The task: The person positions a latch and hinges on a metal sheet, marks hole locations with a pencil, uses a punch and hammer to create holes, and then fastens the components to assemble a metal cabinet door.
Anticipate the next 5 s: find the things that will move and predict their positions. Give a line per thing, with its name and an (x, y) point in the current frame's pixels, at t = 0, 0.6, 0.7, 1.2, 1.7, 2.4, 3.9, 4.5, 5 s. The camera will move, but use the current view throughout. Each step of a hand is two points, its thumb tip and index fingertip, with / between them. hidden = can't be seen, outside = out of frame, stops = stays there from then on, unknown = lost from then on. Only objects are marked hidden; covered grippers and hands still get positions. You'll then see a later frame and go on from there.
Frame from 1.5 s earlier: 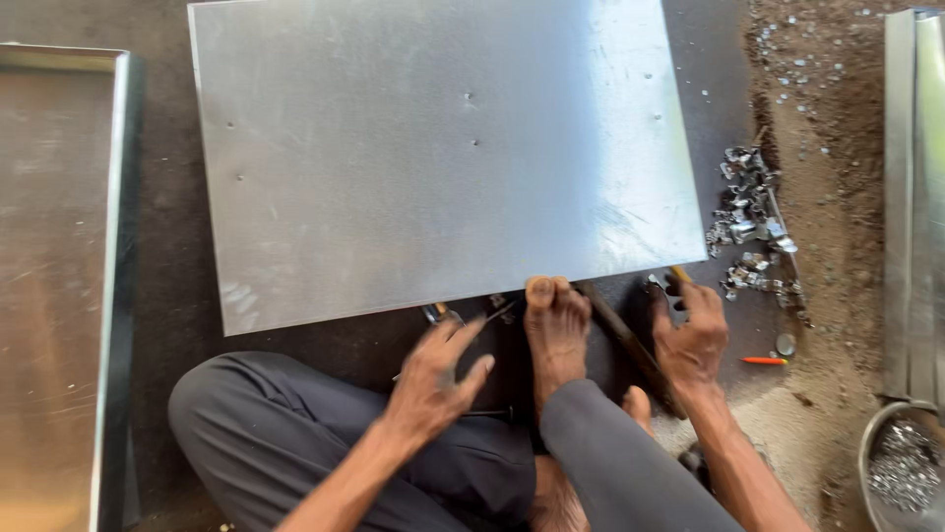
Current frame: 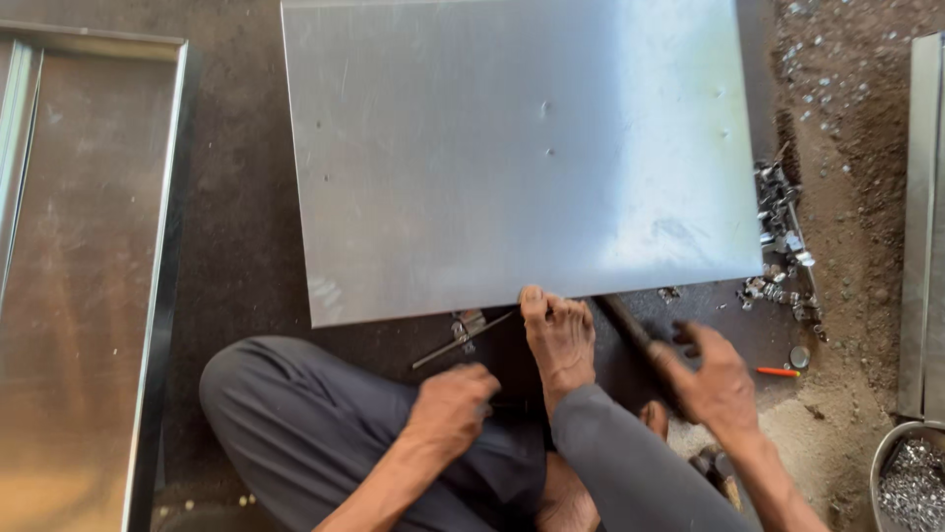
wooden-handled ball-peen hammer: (647, 346) (643, 355) (630, 348) (655, 325) (622, 338) (635, 331) (841, 381) (787, 348) (709, 337)
flat-headed steel punch: (499, 409) (518, 268) (519, 261) (515, 254) (524, 272) (542, 254) (570, 232) (577, 236) (580, 247)
left hand: (493, 400)/(495, 383) (524, 269)/(527, 255) (525, 266)/(526, 259) (529, 259)/(531, 248) (526, 272)/(528, 266) (554, 254)/(553, 248) (585, 238)/(586, 230) (583, 247)/(584, 239) (592, 255)/(596, 244)
right hand: (659, 351)/(680, 330) (685, 443)/(676, 419) (672, 429)/(659, 415) (689, 392)/(679, 409) (662, 409)/(664, 420) (672, 407)/(672, 417) (812, 436)/(765, 437) (734, 406)/(716, 417) (731, 408)/(717, 438)

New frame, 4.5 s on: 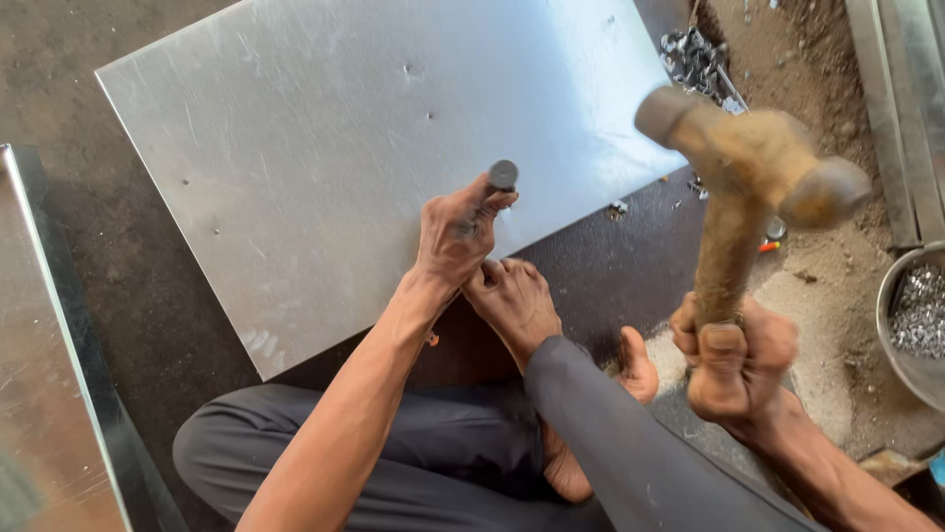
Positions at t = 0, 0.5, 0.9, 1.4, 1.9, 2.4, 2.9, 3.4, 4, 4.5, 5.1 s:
flat metal sheet door panel: (399, 133) (399, 133) (399, 133) (399, 133) (399, 133) (409, 158) (373, 161) stops
wooden-handled ball-peen hammer: (728, 244) (656, 251) (623, 266) (687, 252) (650, 239) (498, 244) (456, 237) (476, 215) (498, 189) (502, 192) (611, 327)
flat-headed steel punch: (499, 188) (506, 199) (522, 211) (463, 185) (352, 218) (173, 311) (378, 170) (408, 175) (424, 157) (426, 160) (415, 385)
left hand: (503, 202)/(502, 193) (515, 207)/(513, 195) (512, 208)/(511, 203) (497, 186)/(498, 174) (364, 216)/(386, 196) (193, 316)/(197, 318) (392, 172)/(386, 155) (410, 181)/(406, 164) (423, 166)/(421, 145) (430, 166)/(425, 151) (426, 388)/(411, 367)
right hand: (687, 327)/(678, 336) (688, 325)/(687, 353) (684, 341)/(683, 344) (693, 333)/(682, 353) (667, 296)/(669, 327) (578, 287)/(598, 313) (554, 274)/(582, 302) (577, 272)/(575, 286) (600, 273)/(603, 302) (585, 265)/(596, 292) (663, 340)/(687, 321)

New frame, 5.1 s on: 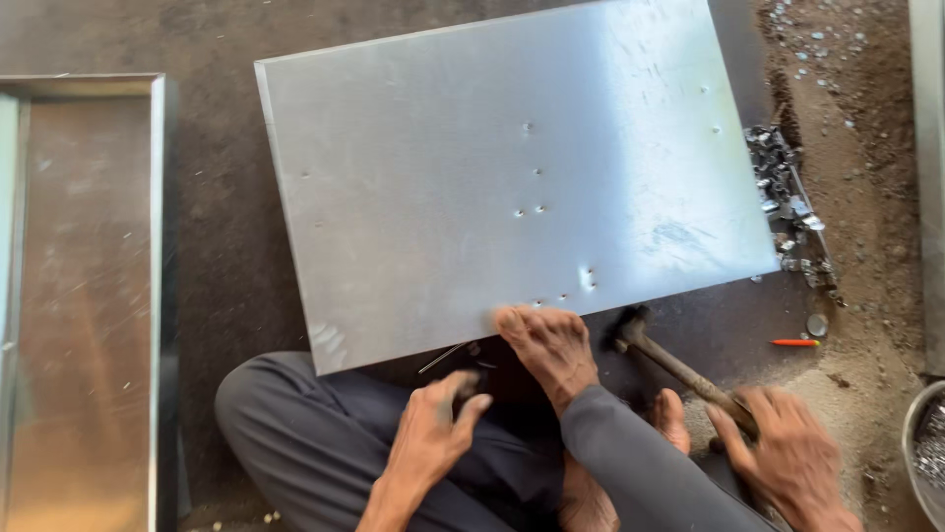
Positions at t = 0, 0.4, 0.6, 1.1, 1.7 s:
steel sliding bolt latch: (455, 352) (455, 352) (455, 352) (500, 363) (456, 359)
wooden-handled ball-peen hammer: (687, 377) (748, 473) stops
flat-headed steel punch: (467, 390) (511, 423) (541, 445) stops
small steel latch bracket: hidden hidden hidden (470, 373) (348, 406)
left hand: (488, 392)/(475, 369) (497, 362)/(469, 322) (503, 384)/(463, 328) (475, 382)/(469, 358) (348, 413)/(342, 368)
right hand: (713, 413)/(740, 401) (665, 328)/(657, 304) (703, 320)/(696, 303) (744, 242)/(747, 239) (757, 243)/(760, 238)

